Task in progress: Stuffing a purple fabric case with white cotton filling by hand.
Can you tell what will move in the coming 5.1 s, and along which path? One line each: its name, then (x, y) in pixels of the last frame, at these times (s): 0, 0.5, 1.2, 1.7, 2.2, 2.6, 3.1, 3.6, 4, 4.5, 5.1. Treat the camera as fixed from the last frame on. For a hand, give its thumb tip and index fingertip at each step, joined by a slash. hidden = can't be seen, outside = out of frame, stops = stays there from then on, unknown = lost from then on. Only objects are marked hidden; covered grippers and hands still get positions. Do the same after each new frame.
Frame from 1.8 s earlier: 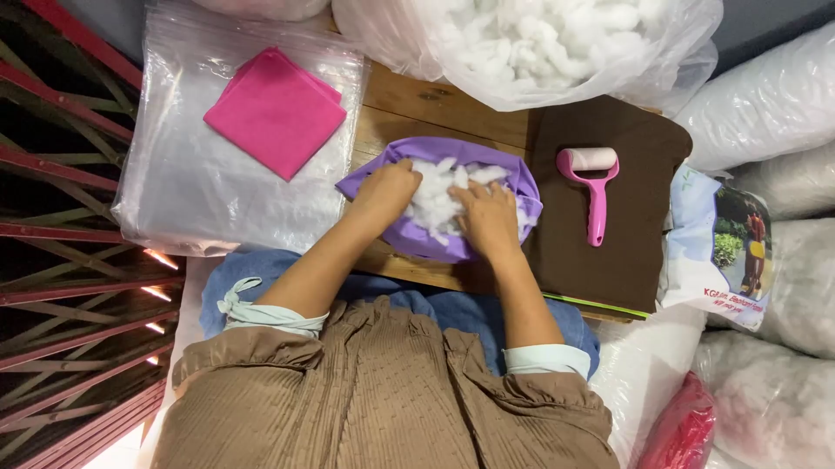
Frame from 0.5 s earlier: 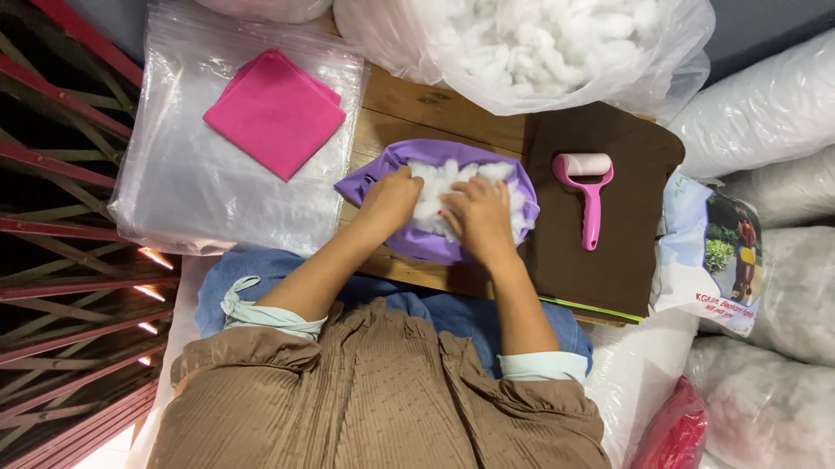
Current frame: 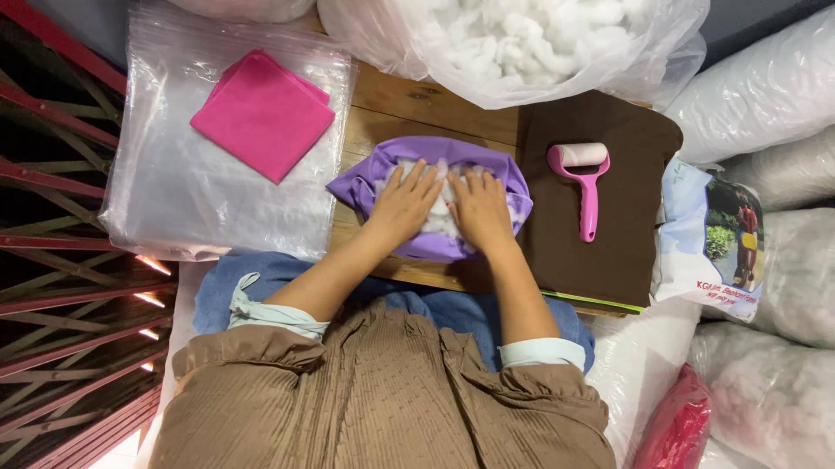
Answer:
left hand: (427, 207)/(439, 183) (453, 235)/(467, 184) (440, 207)/(440, 197) (424, 189)/(424, 182) (432, 191)/(439, 176) (434, 229)/(443, 179) (403, 239)/(432, 172) (404, 203)/(419, 187) (417, 197)/(419, 158) (407, 205)/(415, 172) (416, 191)/(427, 173)
right hand: (450, 205)/(450, 175) (486, 233)/(487, 182) (495, 207)/(494, 171) (500, 204)/(493, 189) (468, 212)/(460, 180) (474, 234)/(480, 171) (459, 218)/(455, 173) (419, 218)/(422, 216) (449, 211)/(448, 207) (433, 208)/(442, 178) (435, 225)/(436, 188)

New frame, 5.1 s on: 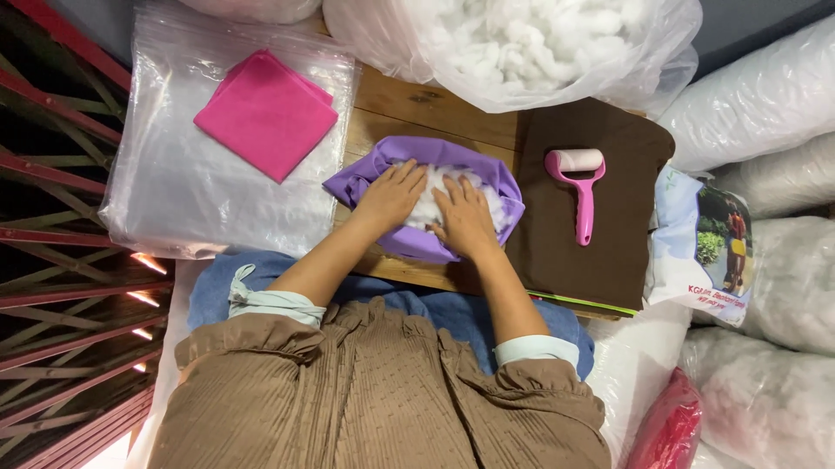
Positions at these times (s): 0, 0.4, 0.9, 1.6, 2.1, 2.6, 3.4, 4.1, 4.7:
left hand: (415, 195)/(427, 177) (427, 226)/(438, 165) (436, 226)/(432, 191) (434, 185)/(433, 163) (355, 176)/(355, 173) (429, 216)/(438, 177) (372, 171)/(368, 176) (350, 162)/(344, 152) (413, 195)/(404, 184)
right hand: (434, 228)/(435, 192) (459, 213)/(458, 175) (485, 204)/(487, 187) (485, 217)/(486, 173) (527, 202)/(533, 174) (446, 195)/(450, 166) (525, 190)/(529, 194) (531, 193)/(539, 183) (502, 195)/(506, 185)

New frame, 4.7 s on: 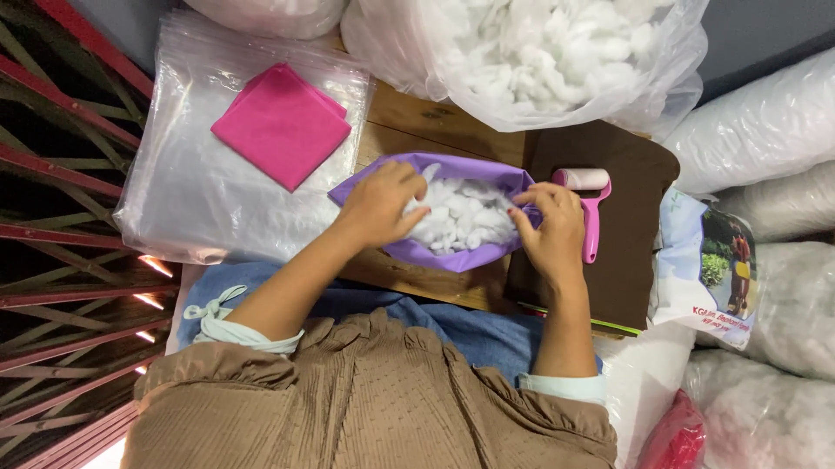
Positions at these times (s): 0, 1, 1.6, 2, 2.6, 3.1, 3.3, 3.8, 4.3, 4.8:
left hand: (424, 210)/(416, 198) (378, 185)/(361, 175) (374, 179)/(386, 159) (376, 200)/(400, 175) (414, 282)/(421, 255) (362, 194)/(373, 185) (380, 197)/(367, 204) (403, 185)/(392, 138) (375, 176)/(376, 149) (403, 239)/(392, 237)
right hand: (512, 212)/(516, 203) (555, 215)/(560, 207) (547, 217)/(553, 197) (500, 194)/(510, 186) (472, 176)/(478, 145) (538, 193)/(538, 197) (537, 200)/(534, 200) (471, 180)/(492, 145) (513, 167)/(522, 154) (519, 226)/(538, 180)

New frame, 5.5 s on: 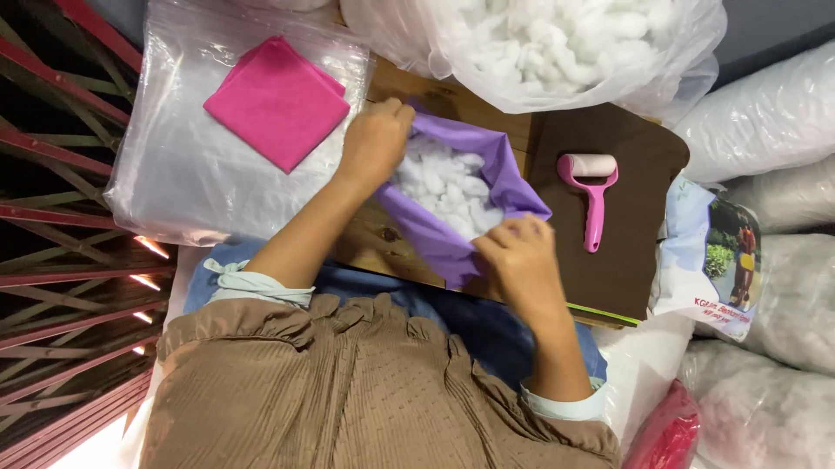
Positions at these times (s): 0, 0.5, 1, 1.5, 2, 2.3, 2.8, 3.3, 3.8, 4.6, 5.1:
purple fabric case: (454, 193) (462, 197) (472, 196) (467, 192) (482, 190) (482, 188) (465, 197) (448, 203) (444, 206) (466, 214) (466, 214)
left hand: (405, 123)/(402, 127) (398, 190)/(395, 167) (371, 167)/(396, 145) (423, 180)/(423, 172) (377, 176)/(394, 141) (369, 189)/(401, 122) (376, 208)/(406, 129) (444, 209)/(436, 167) (430, 203)/(434, 166) (464, 186)/(489, 136) unknown
right hand: (479, 251)/(476, 247) (541, 237)/(533, 212) (566, 218)/(563, 181) (556, 202)/(558, 175) (574, 210)/(575, 173) (587, 220)/(586, 172) (554, 212)/(556, 161) (475, 204)/(502, 171) (454, 207)/(474, 172) (492, 190)/(517, 135) unknown

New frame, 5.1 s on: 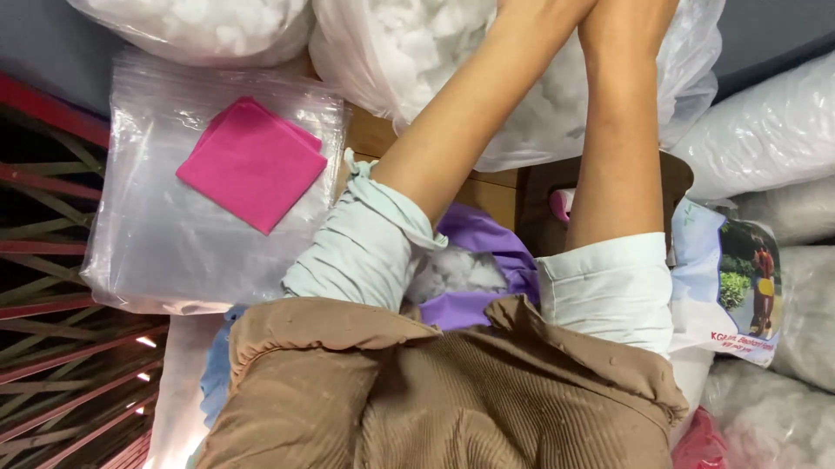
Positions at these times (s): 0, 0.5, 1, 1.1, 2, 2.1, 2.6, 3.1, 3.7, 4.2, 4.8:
purple fabric case: (463, 267) (463, 267) (426, 271) (426, 273) (427, 269) (429, 260) (429, 267) (440, 261) (445, 254) (453, 250) (455, 255)
handful of white cotton filling: hidden (660, 120) (418, 289) (424, 294) (420, 273) (413, 259) (427, 273) hidden hidden hidden hidden

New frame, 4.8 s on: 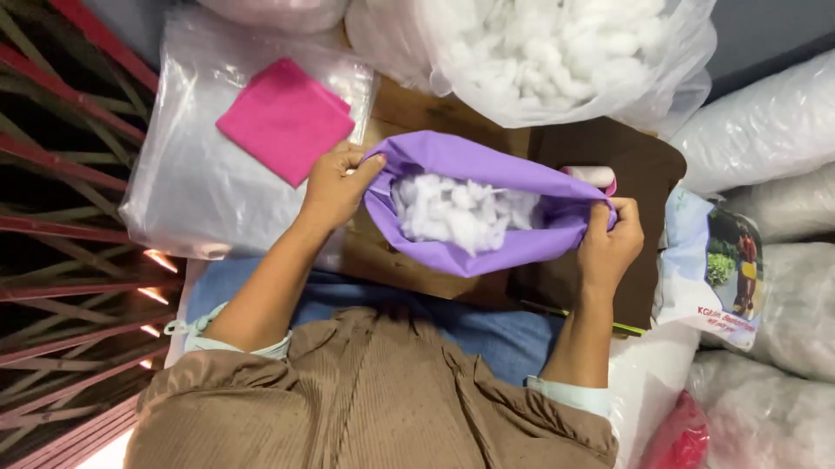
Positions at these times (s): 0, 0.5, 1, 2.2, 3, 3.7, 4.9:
purple fabric case: (476, 203) (464, 208) (456, 208) (453, 184) (462, 208) (444, 225) (460, 198)
left hand: (378, 150)/(367, 172) (409, 172)/(396, 139) (454, 272)/(443, 250) (397, 170)/(396, 155) (412, 238)/(427, 240) (396, 176)/(418, 159) (376, 188)/(396, 123)
right hand: (592, 192)/(593, 200) (533, 194)/(556, 163) (546, 167)/(549, 173) (522, 175)/(525, 184) (537, 162)/(537, 172) (492, 263)/(503, 271) (546, 199)/(558, 156)

